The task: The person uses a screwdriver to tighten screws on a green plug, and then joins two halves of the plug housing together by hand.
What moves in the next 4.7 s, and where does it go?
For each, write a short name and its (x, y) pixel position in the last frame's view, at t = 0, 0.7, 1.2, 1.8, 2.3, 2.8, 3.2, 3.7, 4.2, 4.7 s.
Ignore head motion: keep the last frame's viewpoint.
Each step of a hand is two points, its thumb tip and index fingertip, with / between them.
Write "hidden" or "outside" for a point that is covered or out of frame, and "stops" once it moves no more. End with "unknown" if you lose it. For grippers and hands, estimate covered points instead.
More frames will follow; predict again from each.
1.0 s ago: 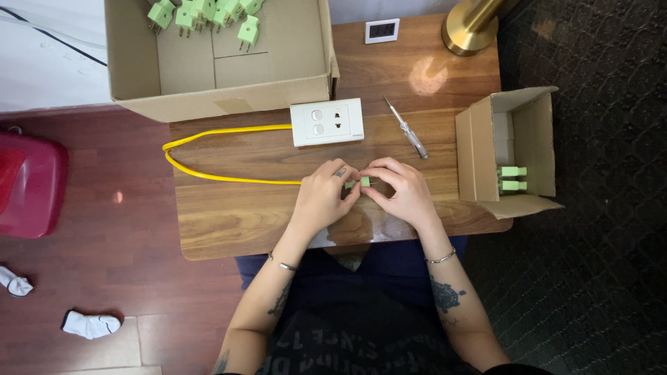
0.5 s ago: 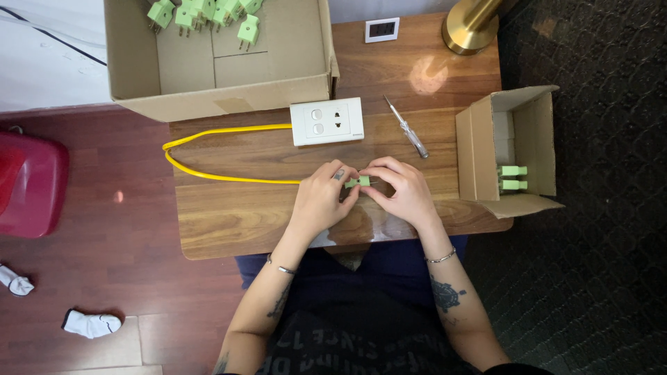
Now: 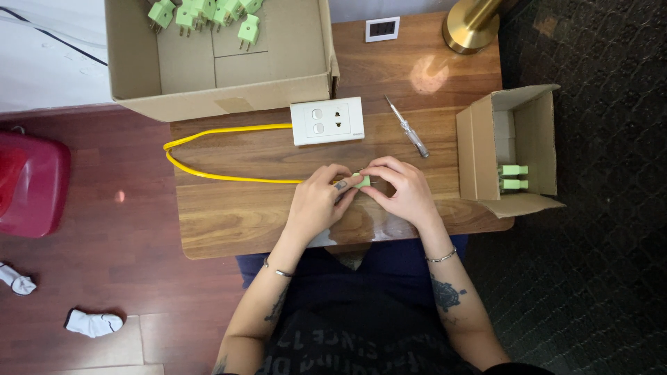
green plug: (361, 181) (361, 186) (362, 188) (358, 166) (350, 153) (353, 155) (357, 160) (357, 163) (357, 158) (353, 154)
left hand: (354, 191)/(356, 185) (350, 193)/(358, 187) (348, 194)/(355, 187) (355, 179)/(355, 169) (347, 165)/(348, 159) (351, 168)/(349, 160) (357, 173)/(356, 165) (359, 176)/(357, 167) (352, 171)/(353, 161) (349, 167)/(351, 161)
right hand: (362, 187)/(363, 175) (363, 193)/(362, 178) (359, 197)/(361, 176) (378, 171)/(382, 149) (367, 170)/(366, 168) (368, 162)/(368, 164) (366, 163)/(369, 165) (361, 165)/(368, 165) (378, 155)/(380, 154) (408, 143)/(420, 140)

